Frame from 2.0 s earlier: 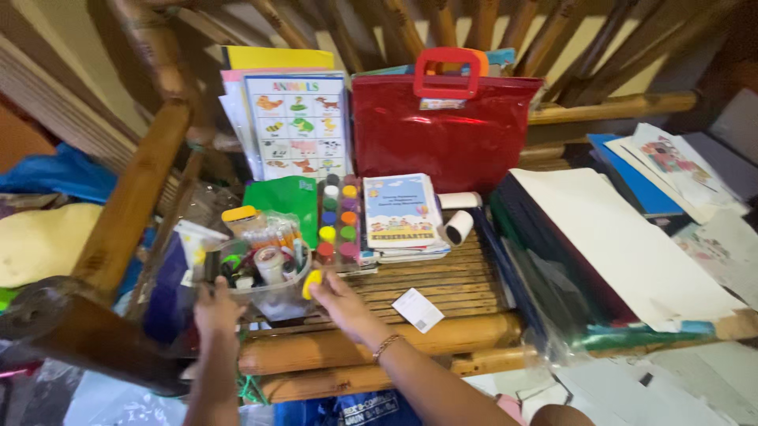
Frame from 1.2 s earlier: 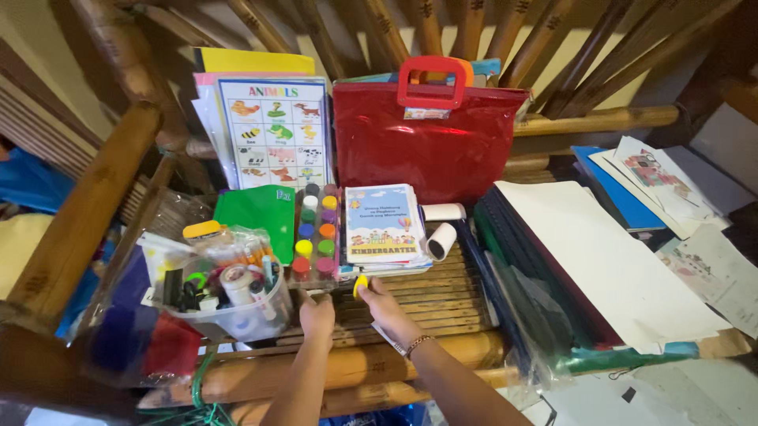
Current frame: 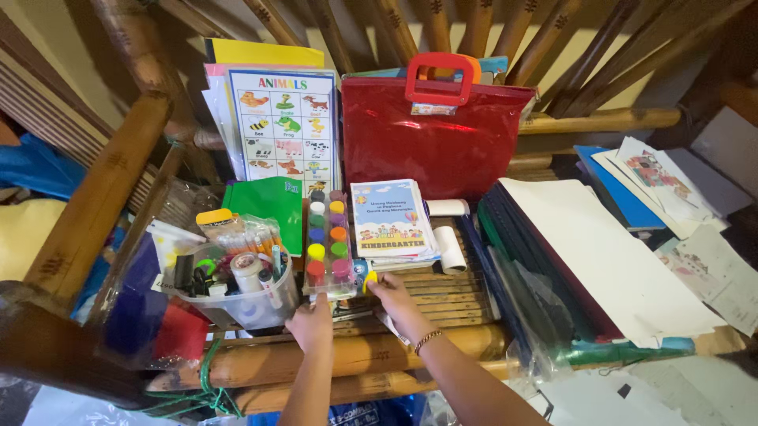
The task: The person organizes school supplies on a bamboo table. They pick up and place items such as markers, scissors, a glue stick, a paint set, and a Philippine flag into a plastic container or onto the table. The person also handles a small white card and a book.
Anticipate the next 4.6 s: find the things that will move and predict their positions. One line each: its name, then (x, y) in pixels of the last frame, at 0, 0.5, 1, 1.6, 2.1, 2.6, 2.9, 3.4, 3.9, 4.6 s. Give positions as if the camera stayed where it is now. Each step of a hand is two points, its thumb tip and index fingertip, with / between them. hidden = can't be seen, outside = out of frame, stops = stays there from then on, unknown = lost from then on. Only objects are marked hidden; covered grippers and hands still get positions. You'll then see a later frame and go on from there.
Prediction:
yellow finger crayon: (370, 282) (389, 312) (458, 337) (467, 245) (458, 262) (449, 278) (444, 288) (402, 318) (426, 343) (433, 357)
colorful crayon box: (355, 279) (355, 303) (401, 327) (370, 299) (362, 272) (356, 276) (362, 275) (312, 277) (263, 278) (237, 280)
black pen: hidden hidden hidden (320, 298) (281, 286) hidden hidden hidden hidden hidden
left hand: (325, 293)/(313, 309) (316, 293)/(312, 300) (381, 343)/(386, 336) (341, 301)/(335, 275) (296, 278)/(282, 264) (292, 269)/(290, 247) (304, 271)/(297, 245) (257, 293)/(299, 236) (174, 288)/(219, 212) (147, 297)/(203, 218)
right hand: (368, 284)/(369, 286) (388, 305)/(386, 310) (465, 336)/(453, 320) (449, 247)/(449, 244) (427, 258)/(409, 264) (431, 269)/(414, 275) (428, 280)/(419, 279) (382, 322)/(371, 315) (403, 347)/(393, 341) (413, 364)/(398, 362)

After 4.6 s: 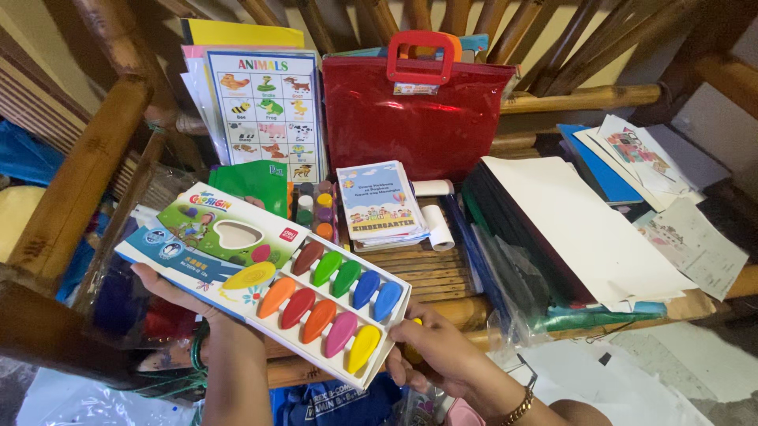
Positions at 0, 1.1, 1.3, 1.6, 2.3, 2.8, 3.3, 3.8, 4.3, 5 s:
yellow finger crayon: (416, 324) (418, 321) (417, 325) (396, 352) (416, 306) (407, 296) hidden hidden hidden hidden
colorful crayon box: (219, 251) (259, 247) (274, 247) (275, 254) (322, 260) (389, 223) (361, 273) (360, 263) (377, 252) (378, 258)
left hand: (128, 268)/(184, 192) (176, 265)/(236, 189) (189, 258)/(252, 184) (186, 262)/(271, 182) (255, 241)/(326, 203) (342, 249)/(341, 235) (306, 250)/(291, 232) (301, 250)/(300, 236) (327, 254)/(326, 251) (329, 257)/(330, 241)
right hand: (396, 330)/(382, 330) (397, 327)/(387, 324) (396, 329)/(387, 326) (378, 359)/(362, 343) (389, 304)/(382, 289) (385, 286)/(387, 278) (403, 269)/(402, 253) (406, 265)/(399, 255) (424, 252)/(414, 251) (426, 251)/(414, 245)

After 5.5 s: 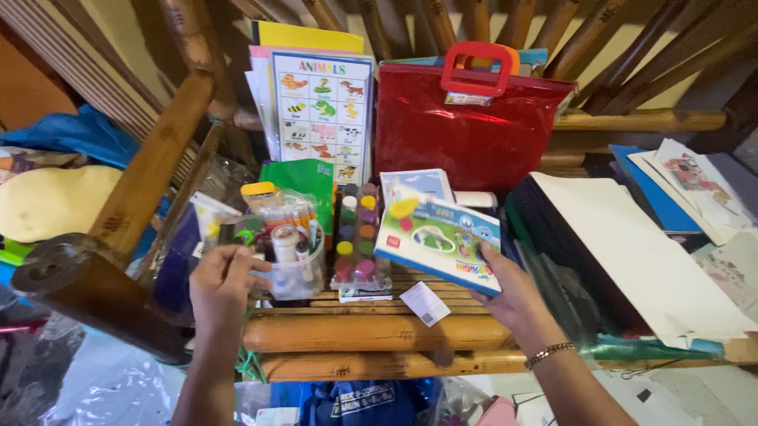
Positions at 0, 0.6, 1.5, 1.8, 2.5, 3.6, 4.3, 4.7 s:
colorful crayon box: (438, 239) (312, 312) (277, 320) (315, 322) (377, 309) (318, 331) (399, 273) (394, 258)
set of paint pots: (356, 234) (356, 234) (359, 220) (387, 215) (448, 201) stops
acrylic paint box: (365, 295) (365, 295) (365, 295) (365, 295) (365, 295) (360, 237) (393, 189) (399, 175)
left hand: (247, 248)/(257, 250) (301, 298)/(302, 296) (275, 308)/(280, 309) (307, 309)/(306, 313) (365, 333)/(366, 325) (342, 365)/(344, 351) (382, 310)/(385, 307) (377, 281)/(377, 279)
right hand: (487, 245)/(470, 246) (422, 299)/(424, 292) (362, 256)/(381, 222) (437, 216)/(435, 235) (451, 246)/(465, 214) (382, 267)/(387, 273) (449, 270)/(439, 263) (437, 282)/(439, 254)

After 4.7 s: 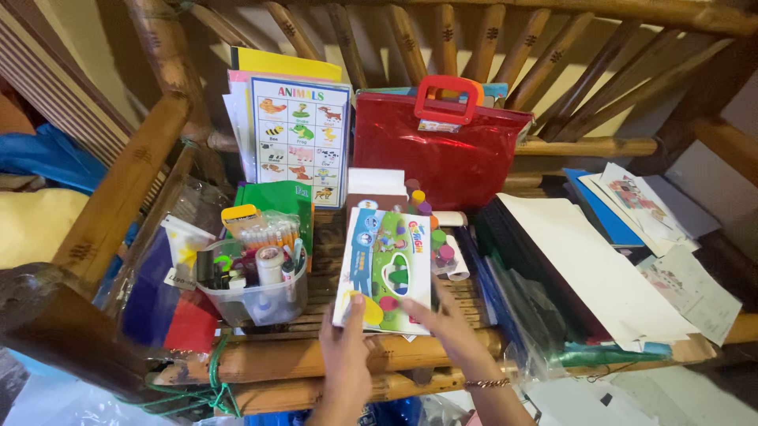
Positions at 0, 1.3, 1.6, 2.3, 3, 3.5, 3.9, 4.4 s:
colorful crayon box: (385, 270) (328, 282) (333, 250) (330, 245) (322, 236) (322, 236) hidden hidden
set of paint pots: (432, 225) (432, 225) (432, 225) (432, 225) (409, 221) (343, 211) (345, 224) (338, 229)
acrylic paint box: (377, 196) (342, 237) (336, 208) (336, 208) (336, 208) hidden hidden hidden
left hand: (357, 299)/(357, 298) (359, 327)/(344, 300) (371, 338)/(367, 312) (387, 343)/(384, 327) (340, 285)/(316, 249) (334, 286)/(302, 249) stops
right hand: (415, 298)/(415, 271) (367, 308)/(369, 298) (361, 278)/(368, 276) (351, 296)/(345, 278) (393, 264)/(426, 223) (341, 243)/(364, 221) (320, 260)/(360, 238) (373, 269)/(400, 227)

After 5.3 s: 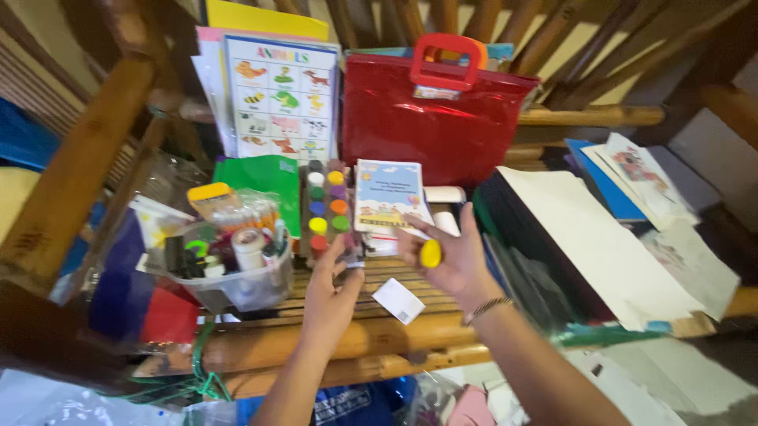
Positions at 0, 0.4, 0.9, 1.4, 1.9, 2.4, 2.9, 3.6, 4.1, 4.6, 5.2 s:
yellow finger crayon: (430, 253) (434, 256) (424, 245) (447, 235) (398, 249) (392, 268) (393, 273) (348, 283) (362, 296) (372, 273) (379, 279)
small white card: (398, 301) (398, 301) (398, 301) (398, 301) (398, 301) (398, 301) (402, 269) (382, 272) (402, 287) (379, 274) (381, 271)
clear plastic sleeve: hidden hidden (538, 278) (538, 278) (543, 294) (526, 292) (525, 310) stops
left hand: (363, 274)/(341, 237) (434, 277)/(430, 245) (413, 244)/(410, 237) (393, 237)/(388, 215) (392, 257)/(395, 250) (387, 272)/(385, 269) (389, 277)/(384, 276) (359, 287)/(345, 278) (370, 305)/(338, 251) (370, 292)/(369, 278) (363, 276)/(365, 278)
right hand: (473, 208)/(407, 220) (499, 220)/(422, 208) (436, 248)/(426, 244) (463, 227)/(455, 228) (464, 267)/(493, 257) (472, 267)/(478, 266) (399, 270)/(400, 265) (373, 287)/(366, 262) (369, 297)/(363, 285) (388, 265)/(379, 271) (378, 283)/(372, 266)

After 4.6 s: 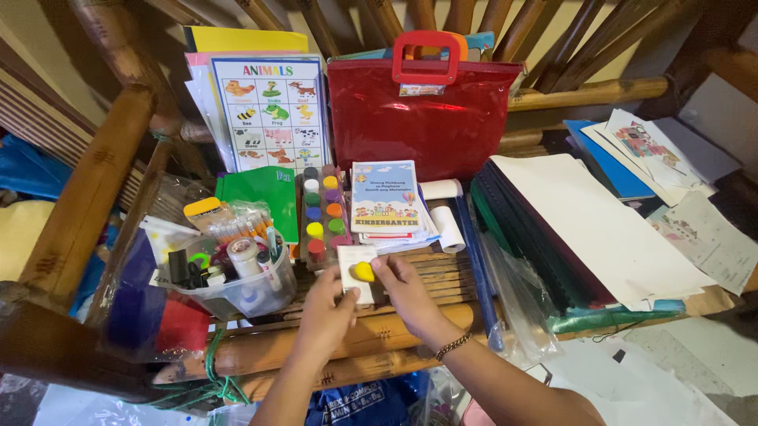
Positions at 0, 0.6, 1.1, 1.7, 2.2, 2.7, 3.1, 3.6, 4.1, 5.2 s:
yellow finger crayon: (362, 272) (367, 277) (361, 276) (309, 266) (210, 276) (226, 275) (230, 262) (235, 244) (209, 258) hidden
small white card: (356, 272) (356, 269) (346, 277) (94, 298) (46, 306) (51, 304) (58, 303) (110, 281) (69, 306) (84, 285)
left hand: (362, 290)/(361, 277) (352, 276)/(355, 277) (344, 278)/(345, 272) (106, 299)/(105, 295) (96, 299)/(91, 298) (118, 296)/(114, 302) (125, 293)/(122, 302) (154, 274)/(154, 288) (129, 296)/(128, 303) (162, 277)/(148, 268)
right hand: (377, 263)/(370, 269) (366, 281)/(359, 265) (362, 281)/(360, 265) (310, 281)/(305, 254) (219, 279)/(217, 262) (226, 261)/(231, 265) (225, 273)/(229, 277) (243, 243)/(239, 230) (211, 257)/(212, 249) (209, 237)/(206, 229)

